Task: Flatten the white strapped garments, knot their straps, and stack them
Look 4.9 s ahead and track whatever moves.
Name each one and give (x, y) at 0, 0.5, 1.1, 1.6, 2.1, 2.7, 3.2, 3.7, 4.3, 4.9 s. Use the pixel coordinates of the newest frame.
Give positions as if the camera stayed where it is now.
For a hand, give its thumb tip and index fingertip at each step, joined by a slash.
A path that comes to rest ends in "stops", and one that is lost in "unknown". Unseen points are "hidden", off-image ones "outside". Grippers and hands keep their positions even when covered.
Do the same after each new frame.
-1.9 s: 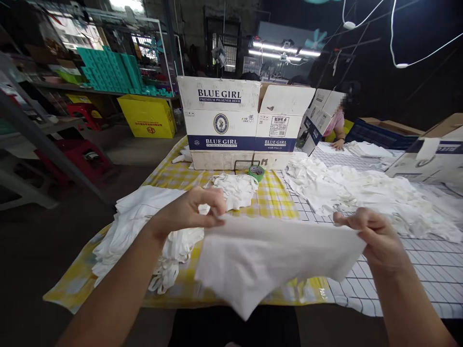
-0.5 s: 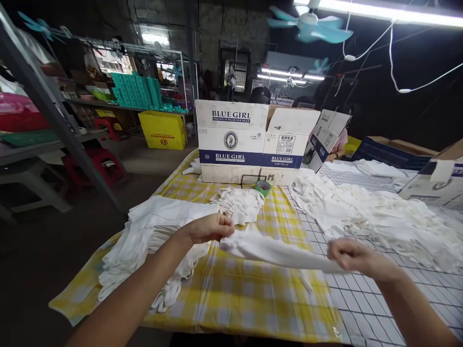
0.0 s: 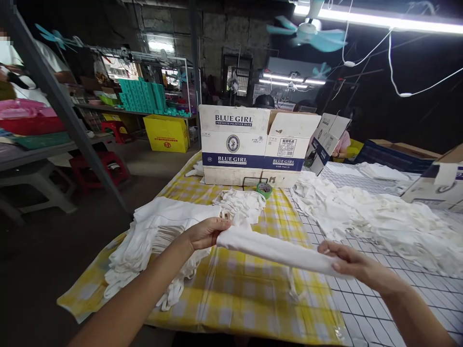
white strapped garment: (275, 250) (279, 236) (281, 241) (282, 237) (264, 263) (264, 282) (261, 281) (260, 279) (256, 292) (271, 276)
left hand: (232, 225)/(228, 230) (233, 213)/(232, 214) (231, 214)/(232, 217) (232, 212)/(239, 207) (218, 262)/(225, 266) (214, 294)/(220, 289) (225, 276)/(227, 278) (222, 275)/(223, 278) (218, 273)/(216, 275) (250, 242)/(250, 241)
right hand: (344, 267)/(332, 263) (326, 239)/(328, 241) (327, 240)/(330, 244) (331, 235)/(333, 238) (320, 293)/(326, 302) (224, 290)/(222, 288) (232, 293)/(228, 294) (249, 305)/(249, 304) (246, 248)/(246, 253) (242, 294)/(249, 262)

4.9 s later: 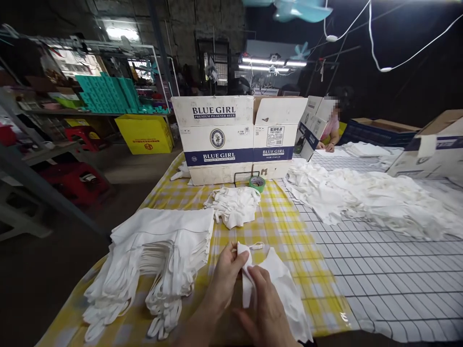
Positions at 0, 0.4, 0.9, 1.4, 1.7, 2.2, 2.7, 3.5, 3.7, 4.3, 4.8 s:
white strapped garment: (275, 284) (294, 288) (286, 296) (258, 238) (286, 236) (285, 200) (277, 233) (307, 248) (312, 245) hidden (268, 273)
left hand: (247, 250)/(247, 247) (287, 280)/(294, 242) (275, 244)/(269, 249) (261, 204)/(256, 200) (229, 199)/(229, 195) (229, 176)/(227, 170) (274, 200)/(269, 200) (262, 258)/(260, 256) (253, 237)/(254, 234) unknown
right hand: (245, 309)/(250, 273) (285, 254)/(278, 247) (285, 274)/(277, 256) (303, 259)/(302, 268) (350, 240)/(344, 240) (362, 182)/(354, 188) (311, 198)/(304, 193) (337, 203)/(319, 199) (368, 206)/(348, 199) unknown

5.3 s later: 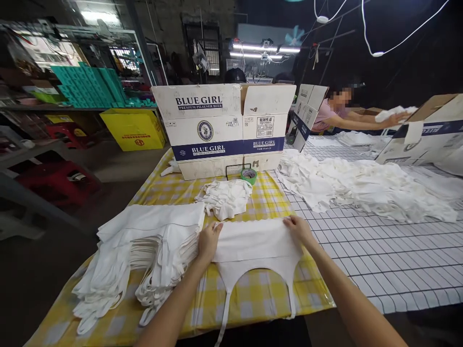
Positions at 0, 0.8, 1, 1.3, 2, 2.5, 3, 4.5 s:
white strapped garment: (255, 248) (252, 243) (255, 241) (257, 239) (252, 243) (253, 241) (255, 241) (256, 235)
left hand: (221, 225)/(218, 231) (223, 226)/(219, 217) (233, 238)/(233, 225) (238, 242)/(241, 228) unknown
right hand: (286, 221)/(291, 228) (283, 223)/(283, 215) (278, 232)/(277, 222) (300, 284)/(297, 294) outside outside (308, 279)/(299, 274) (309, 263)/(300, 252)

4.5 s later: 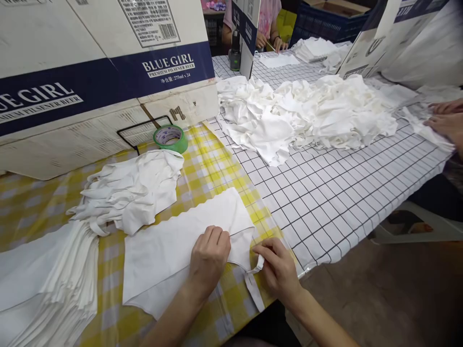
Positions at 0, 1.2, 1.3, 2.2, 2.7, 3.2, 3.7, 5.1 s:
white strapped garment: (187, 251) (181, 249) (181, 248) (176, 255) (171, 264) (175, 262) (178, 255) (179, 260)
left hand: (225, 238)/(227, 242) (225, 242)/(229, 242) (225, 242)/(229, 242) (224, 244)/(227, 243) (210, 252)/(224, 241) (212, 246)/(218, 248) (215, 244)/(217, 247) (217, 244)/(217, 247)
right hand: (267, 258)/(254, 250) (237, 227)/(247, 236) (237, 227)/(248, 236) (247, 250)/(246, 252) (275, 300)/(251, 296) (239, 261)/(235, 259) (227, 243)/(224, 245) (219, 249)/(212, 252)

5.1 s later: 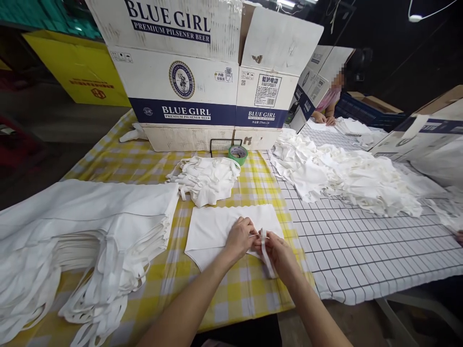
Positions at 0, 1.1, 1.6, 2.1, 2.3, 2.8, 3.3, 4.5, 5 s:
left hand: (258, 235)/(258, 238) (214, 252)/(223, 236) (210, 256)/(219, 239) (219, 289)/(230, 266) outside/(250, 332) (220, 327)/(231, 318) (223, 329)/(228, 326) (236, 280)/(233, 296) (216, 247)/(220, 250)
right hand: (271, 233)/(261, 236) outside/(231, 345) unknown

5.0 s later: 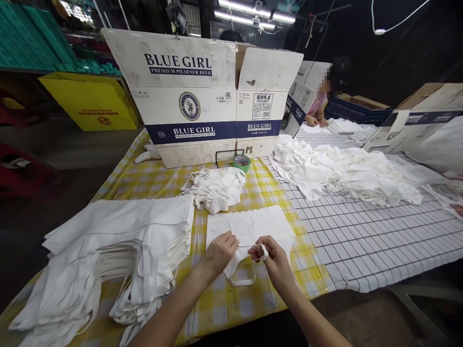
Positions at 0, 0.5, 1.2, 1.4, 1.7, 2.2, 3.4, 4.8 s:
white strapped garment: (248, 234) (249, 239) (248, 237) (249, 238) (249, 237) (248, 239) (252, 235) (288, 240)
left hand: (235, 247)/(238, 249) (237, 241)/(238, 243) (236, 241)/(238, 243) (238, 241)/(238, 243) (236, 242)/(237, 246) (235, 244)/(237, 246) (252, 228)/(250, 213) (312, 216)/(309, 229)
right hand: (260, 248)/(258, 249) (249, 243)/(242, 241) (249, 241)/(239, 240) (248, 241)/(238, 241) (243, 239)/(235, 241) (240, 258)/(239, 264) (287, 221)/(288, 227) (326, 227)/(319, 212)

